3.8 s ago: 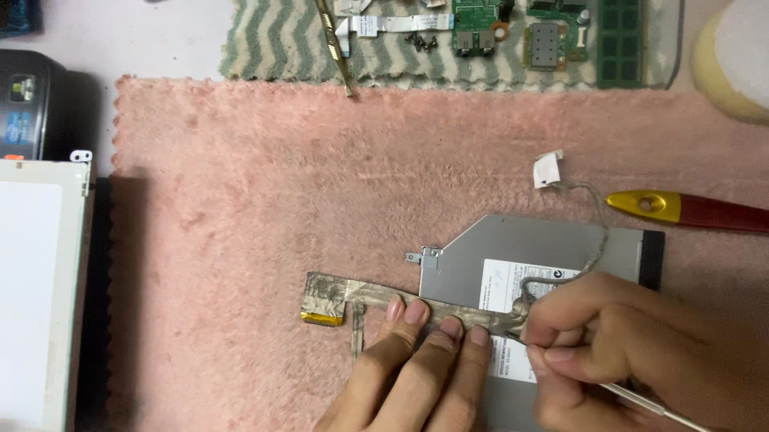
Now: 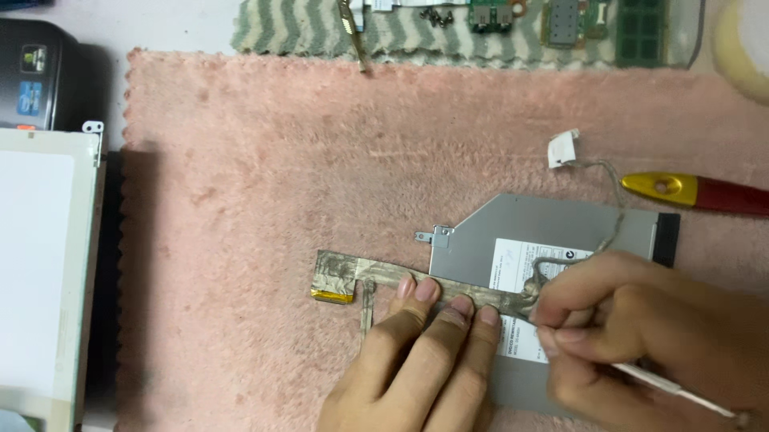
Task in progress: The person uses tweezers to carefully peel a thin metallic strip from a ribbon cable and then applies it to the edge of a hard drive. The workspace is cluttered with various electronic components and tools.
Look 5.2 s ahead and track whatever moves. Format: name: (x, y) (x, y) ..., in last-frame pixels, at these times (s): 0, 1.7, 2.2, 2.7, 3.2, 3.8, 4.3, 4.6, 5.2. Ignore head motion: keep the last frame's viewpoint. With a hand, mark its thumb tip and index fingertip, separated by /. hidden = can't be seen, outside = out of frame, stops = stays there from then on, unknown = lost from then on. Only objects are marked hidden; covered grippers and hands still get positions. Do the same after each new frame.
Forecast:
silver foil-wrapped ribbon cable: (445, 289) (448, 285) (449, 284) (447, 283) (465, 306) (431, 271) (460, 256) (438, 229) (439, 227)
thin metal precision screwdriver: (631, 371) hidden hidden hidden (659, 323) (587, 343) (582, 367) (572, 335) (539, 301)
left hand: (463, 337)/(489, 307) (468, 342)/(488, 305) (473, 350)/(489, 305) (466, 349)/(489, 305) (471, 315)/(469, 297) (476, 327)/(454, 264) (479, 307)/(463, 256) (488, 298)/(467, 250) (482, 297)/(465, 260)

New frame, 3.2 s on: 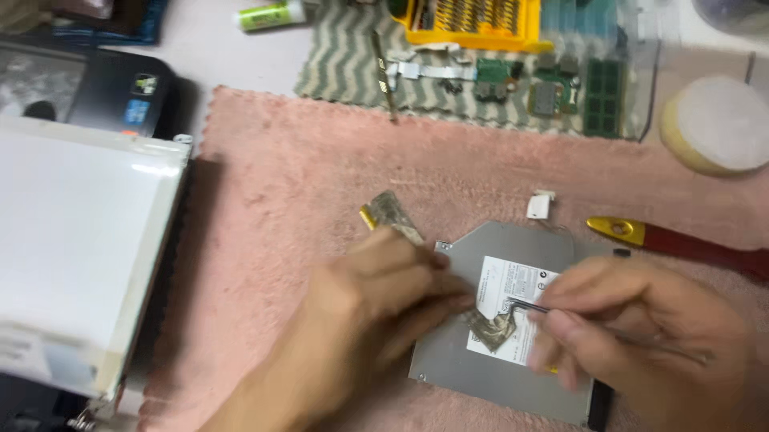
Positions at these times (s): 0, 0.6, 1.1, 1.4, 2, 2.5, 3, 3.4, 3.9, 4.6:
silver foil-wrapped ribbon cable: (463, 300) (439, 276) (462, 269) (446, 246) (448, 244) (450, 247) (452, 247) (453, 249) (451, 249) (447, 241)
thin metal precision screwdriver: (607, 330) (559, 356) (551, 368) (554, 365) (528, 340) (529, 345) (530, 355) (545, 370) (552, 378) (548, 371)
left hand: (467, 306)/(467, 294) (470, 320)/(457, 271) (473, 311)/(464, 268) (480, 302)/(467, 262) (476, 300)/(465, 270) (477, 304)/(471, 276) (479, 303)/(474, 277) (480, 304)/(477, 277) (478, 304)/(472, 277) (476, 297)/(461, 267)
right hand: (548, 323)/(556, 333) (544, 359)/(574, 374) (522, 331)/(567, 365) (529, 353)/(583, 373) (560, 348)/(608, 363) (556, 280)/(606, 318) (527, 324)/(550, 379) (521, 322)/(563, 380) (527, 334)/(567, 381) (518, 339)/(561, 377)

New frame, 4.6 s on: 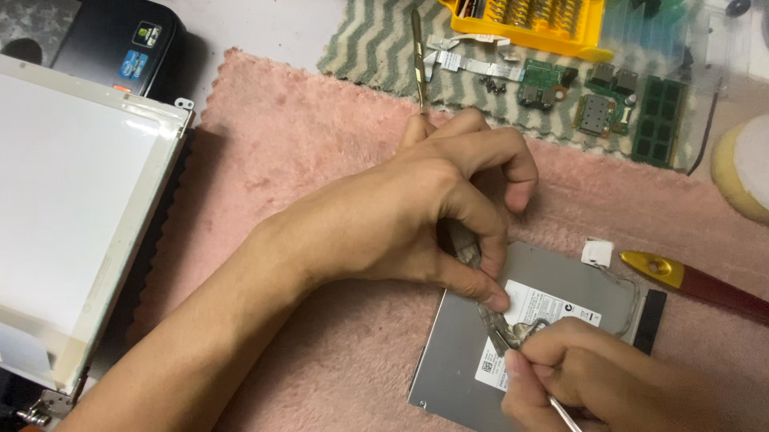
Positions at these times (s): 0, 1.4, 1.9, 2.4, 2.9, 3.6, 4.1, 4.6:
right hand: (526, 366)/(571, 416) (521, 355)/(581, 430) (526, 358)/(592, 429) (528, 357)/outside (527, 358)/(594, 427) (533, 362)/(588, 422) (536, 365)/(598, 423) (532, 359)/(586, 421)

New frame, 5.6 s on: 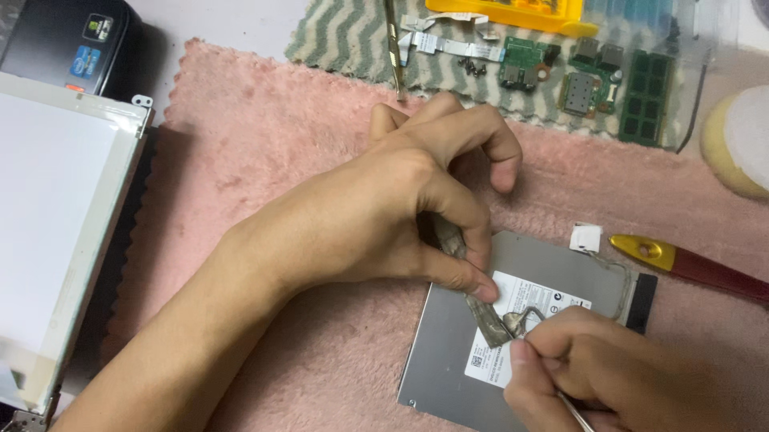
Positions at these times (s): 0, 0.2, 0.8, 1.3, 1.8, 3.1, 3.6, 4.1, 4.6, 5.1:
thin metal precision screwdriver: (565, 400) (562, 392) (565, 391) (563, 387) (570, 392) (560, 392) (565, 393) (557, 392) (556, 385) (561, 391)
left hand: (491, 313)/(470, 283) (491, 312)/(470, 282) (490, 311)/(469, 282) (490, 311)/(466, 280) (486, 308)/(465, 279) (492, 315)/(469, 286) (489, 315)/(472, 283) (492, 314)/(489, 287) stops
right hand: (523, 345)/(584, 409) (522, 340)/(590, 403) (520, 339)/(593, 406) (519, 332)/(574, 399) (521, 341)/(581, 408) (523, 340)/(583, 407) (518, 340)/(589, 406) (527, 329)/(575, 404) (527, 321)/(579, 408) (533, 333)/(586, 411)

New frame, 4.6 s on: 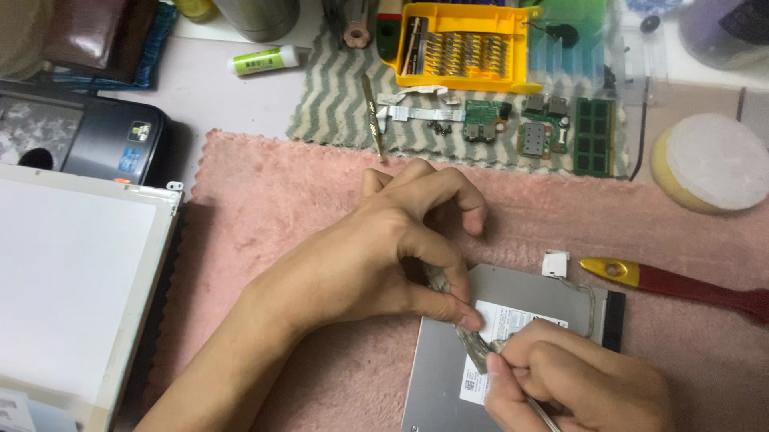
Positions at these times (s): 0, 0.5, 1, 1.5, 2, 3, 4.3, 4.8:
thin metal precision screwdriver: (533, 403) (538, 408) (535, 411) (532, 412) (546, 414) (549, 417) (538, 412) (539, 407)
right hand: (505, 346)/(554, 422) (512, 357)/(560, 424) (510, 356)/(556, 424) (508, 357)/(554, 429) (516, 361)/outside (509, 363)/(581, 430) (508, 361)/(570, 429) (502, 354)/(557, 426)

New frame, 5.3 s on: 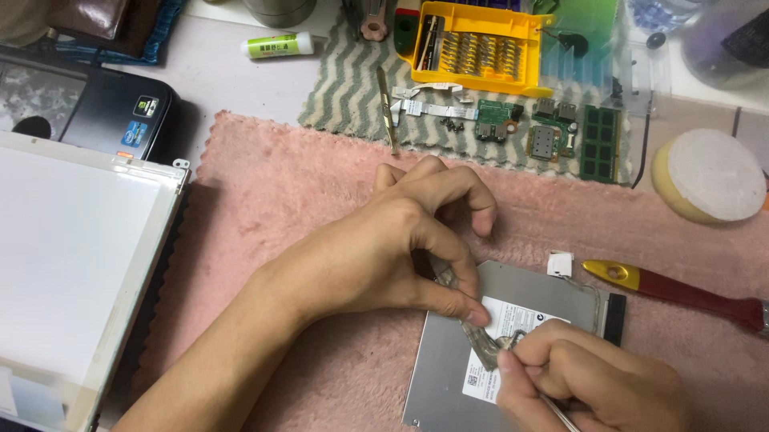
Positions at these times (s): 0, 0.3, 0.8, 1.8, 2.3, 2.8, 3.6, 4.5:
silver foil-wrapped ribbon cable: (447, 278) (447, 277) (463, 303) (446, 277) (446, 277) (446, 277) (446, 276) (451, 273)
thin metal precision screwdriver: (546, 400) (562, 398) (571, 365) hidden hidden hidden (538, 358) (597, 384)
left hand: (478, 337)/(475, 312) (476, 335)/(479, 310) (463, 292)/(452, 294) unknown
right hand: (509, 346)/(569, 414) (519, 350)/(558, 397) (499, 344)/(498, 341) outside outside outside (496, 356)/(499, 349) (526, 354)/(515, 328)

